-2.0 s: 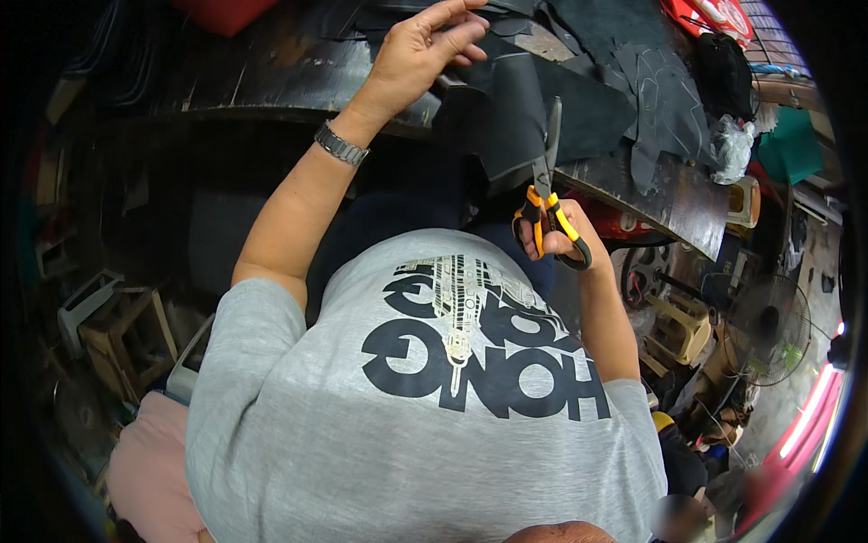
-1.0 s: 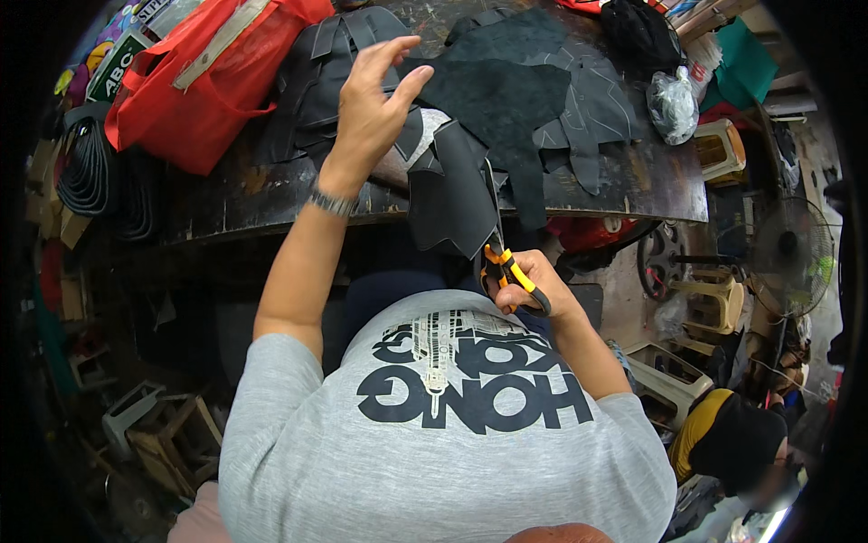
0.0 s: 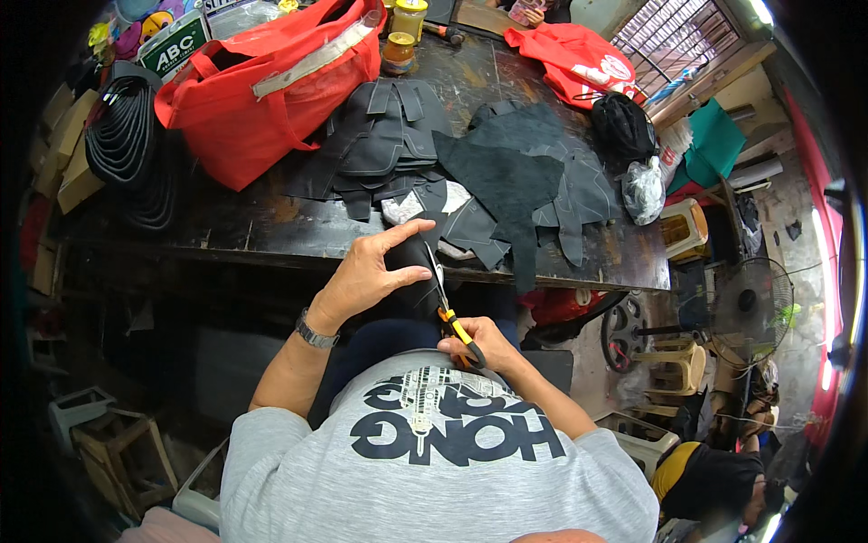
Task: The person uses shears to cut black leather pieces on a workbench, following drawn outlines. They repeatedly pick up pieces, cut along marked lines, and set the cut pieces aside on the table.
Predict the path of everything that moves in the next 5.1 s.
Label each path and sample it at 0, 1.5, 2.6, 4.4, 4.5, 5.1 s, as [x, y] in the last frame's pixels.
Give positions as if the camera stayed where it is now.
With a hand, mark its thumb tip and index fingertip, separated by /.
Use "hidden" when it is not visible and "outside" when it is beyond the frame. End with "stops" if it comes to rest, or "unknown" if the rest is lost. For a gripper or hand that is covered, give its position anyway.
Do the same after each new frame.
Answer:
shears with orange and black handles: [446, 312] [472, 308] [484, 324] stops
small black leather pattern piece: [415, 269] [449, 270] [457, 268] [445, 279] [445, 279] [454, 274]
left hand: [429, 274]/[430, 229] [464, 274]/[473, 231] [455, 288]/[478, 241] [449, 294]/[475, 249] [450, 293]/[475, 248] [465, 286]/[475, 233]
right hand: [436, 345]/[450, 348] [467, 339]/[468, 341] [495, 357]/[484, 359] [485, 356]/[483, 361] [486, 356]/[484, 363] [491, 347]/[485, 360]

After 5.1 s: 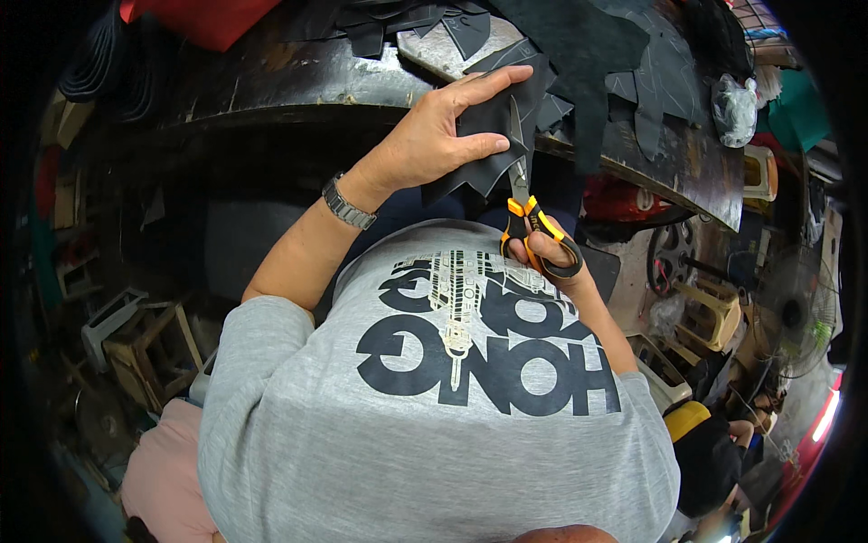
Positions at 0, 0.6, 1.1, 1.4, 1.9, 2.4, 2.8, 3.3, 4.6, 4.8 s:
shears with orange and black handles: [523, 204] [531, 207] [535, 205] [533, 207] [532, 216] [528, 219] [533, 204] [538, 208] [542, 129] [546, 119]
small black leather pattern piece: [491, 129] [510, 136] [509, 144] [508, 148] [514, 149] [509, 152] [511, 138] [505, 140] [496, 108] [497, 97]
left hand: [505, 147]/[526, 79] [527, 146]/[523, 77] [514, 130]/[542, 77] [515, 134]/[531, 75] [517, 139]/[519, 70] [512, 136]/[515, 66] [507, 129]/[511, 72] [507, 138]/[506, 76] [502, 112]/[509, 46] [502, 98]/[510, 34]
right hand: [529, 236]/[520, 250] [542, 231]/[512, 232] [545, 227]/[516, 235] [544, 229]/[514, 233] [525, 227]/[515, 254] [506, 227]/[511, 253] [516, 220]/[516, 244] [519, 199]/[511, 222] [527, 160]/[527, 184] [529, 153]/[538, 175]

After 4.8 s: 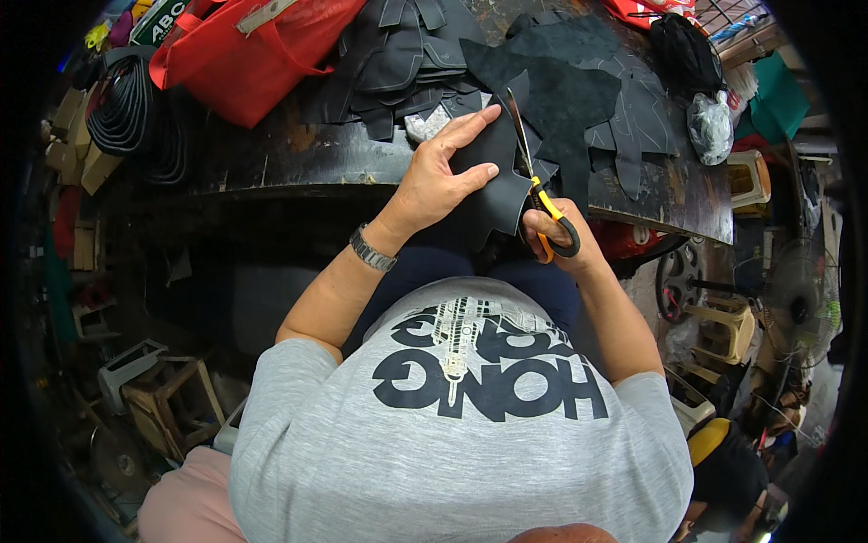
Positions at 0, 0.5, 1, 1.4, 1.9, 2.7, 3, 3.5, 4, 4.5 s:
shears with orange and black handles: [534, 182] [546, 157] [543, 154] [537, 160] [576, 176] [634, 147] [636, 150] [635, 149] [604, 150] [653, 163]
small black leather pattern piece: [491, 170] [501, 151] [498, 150] [492, 152] [392, 49] stops
black leather scrap with round white mark: hidden hidden hidden hidden [501, 126] [472, 116] [500, 160] hidden hidden hidden
large black leather piece with drawn outlines: [556, 95] [556, 95] [556, 95] [556, 95] [556, 95] [556, 95] [556, 95] [556, 95] [556, 95] [567, 109]
left hand: [495, 171]/[497, 112] [506, 151]/[510, 93] [502, 151]/[506, 95] [493, 150]/[499, 99] [503, 127]/[522, 70] [470, 118]/[484, 98] [498, 167]/[515, 155] [507, 259]/[524, 237] [526, 155]/[525, 105] [568, 157]/[580, 138]
right hand: [523, 215]/[533, 232] [537, 185]/[548, 206] [533, 183]/[546, 201] [528, 186]/[546, 204] [567, 199]/[561, 222] [606, 149]/[610, 152] [608, 148]/[610, 153] [608, 147]/[608, 155] [575, 155]/[593, 162] [627, 160]/[622, 160]

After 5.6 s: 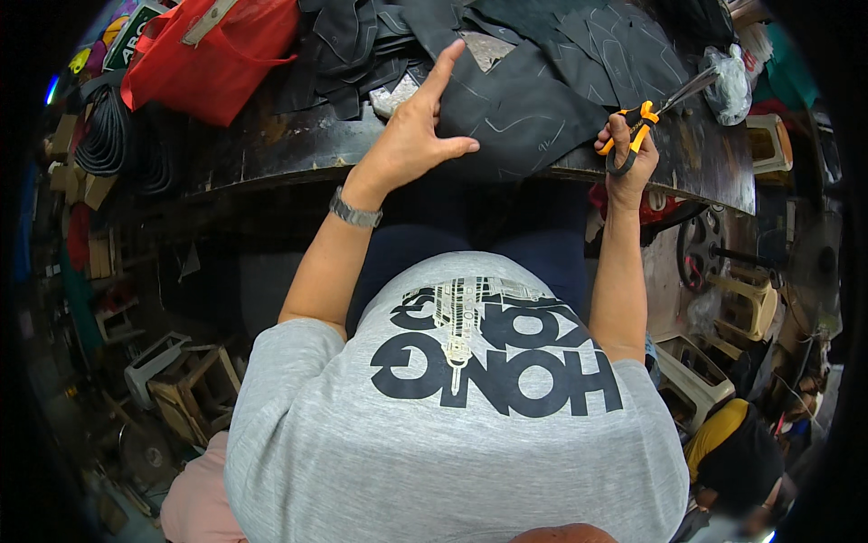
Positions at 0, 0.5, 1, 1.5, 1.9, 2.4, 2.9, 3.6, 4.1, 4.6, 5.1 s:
shears with orange and black handles: [647, 113] [623, 132] [567, 266] [568, 259] [570, 254] [567, 252] [566, 252] [565, 253] [564, 252] [561, 255] [563, 227]
large black leather piece with drawn outlines: [513, 115] [512, 106] [518, 132] [514, 156] [512, 153] [510, 147] [509, 144] [503, 145] [501, 144] [494, 144] [516, 141]
left hand: [480, 144]/[463, 47] [505, 129]/[488, 58] [513, 158]/[508, 96] [526, 184]/[520, 110] [518, 169]/[506, 100] [518, 164]/[501, 92] [518, 164]/[501, 92] [515, 164]/[502, 90] [514, 168]/[506, 96] [509, 167]/[501, 96] [526, 172]/[511, 74]
right hand: [613, 117]/[614, 118] [600, 158]/[589, 163] [567, 311]/[565, 304] [555, 300]/[562, 296] [553, 303]/[563, 294] [545, 297]/[562, 292] [547, 299]/[559, 296] [552, 304]/[559, 296] [547, 301]/[556, 291] [545, 299]/[558, 295] [582, 262]/[555, 278]

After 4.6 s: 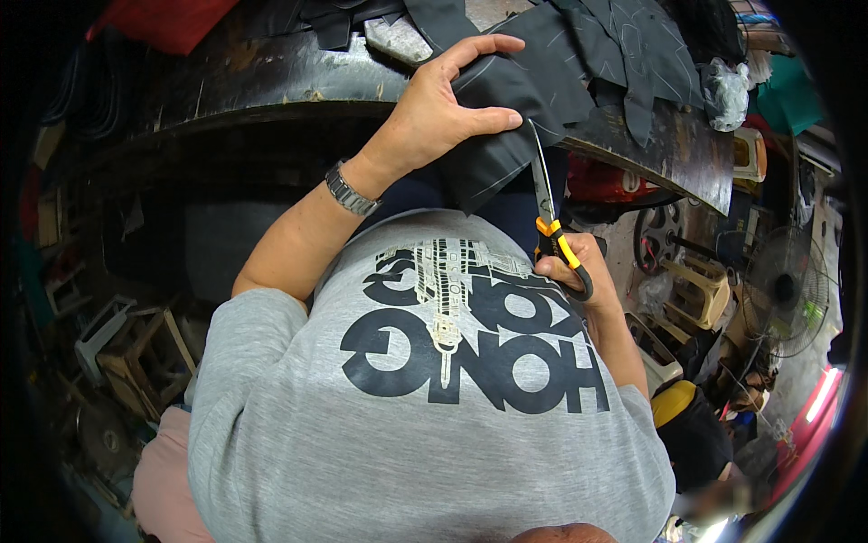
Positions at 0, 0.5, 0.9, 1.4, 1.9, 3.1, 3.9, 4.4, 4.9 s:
shears with orange and black handles: [548, 224] [560, 197] [585, 197] [584, 234] [580, 187] [577, 199] [549, 198] [534, 181] [536, 187]
large black leather piece with drawn outlines: [506, 98] [536, 98] [564, 110] [579, 88] [579, 88] [549, 83] [499, 62] [487, 84] [490, 96]
left hand: [520, 125]/[523, 49] [541, 133]/[545, 29] [571, 107]/[596, 50] [561, 97]/[584, 56] [573, 143]/[595, 101] [563, 154]/[589, 119] [491, 115]/[496, 49] [461, 145]/[478, 84] [460, 162]/[480, 97]
right hand: [529, 269]/[538, 265] [579, 236]/[543, 248] [586, 238]/[563, 246] [625, 227]/[557, 235] [580, 183]/[537, 197] [578, 178]/[546, 199] [555, 222]/[526, 237] [532, 202]/[508, 224] [540, 208]/[509, 228]

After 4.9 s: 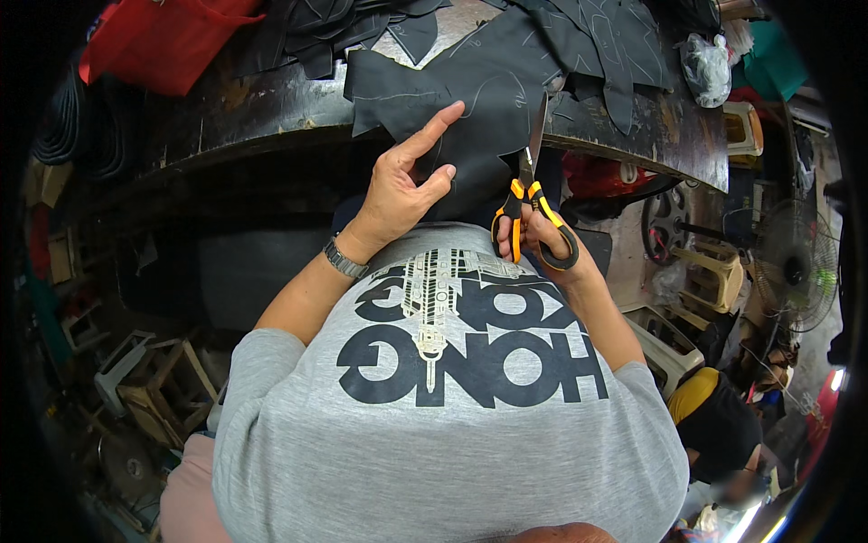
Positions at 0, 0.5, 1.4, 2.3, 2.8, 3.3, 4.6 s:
shears with orange and black handles: [526, 187] [528, 195] [526, 171] [530, 157] [532, 164] [553, 164] [532, 171]
large black leather piece with drawn outlines: [468, 106] [463, 105] [455, 112] [456, 112] [451, 108] [447, 55] [440, 34]
left hand: [448, 172]/[459, 108] [446, 174]/[456, 106] [442, 176]/[446, 108] [439, 185]/[448, 117] [430, 178]/[446, 110] [389, 39]/outside [517, 64]/[506, 13]
right hand: [531, 207]/[505, 230] [521, 222]/[517, 247] [520, 189]/[514, 223] [531, 169]/[516, 199] [528, 190]/[532, 223] [555, 194]/[548, 219] [528, 206]/[513, 222]

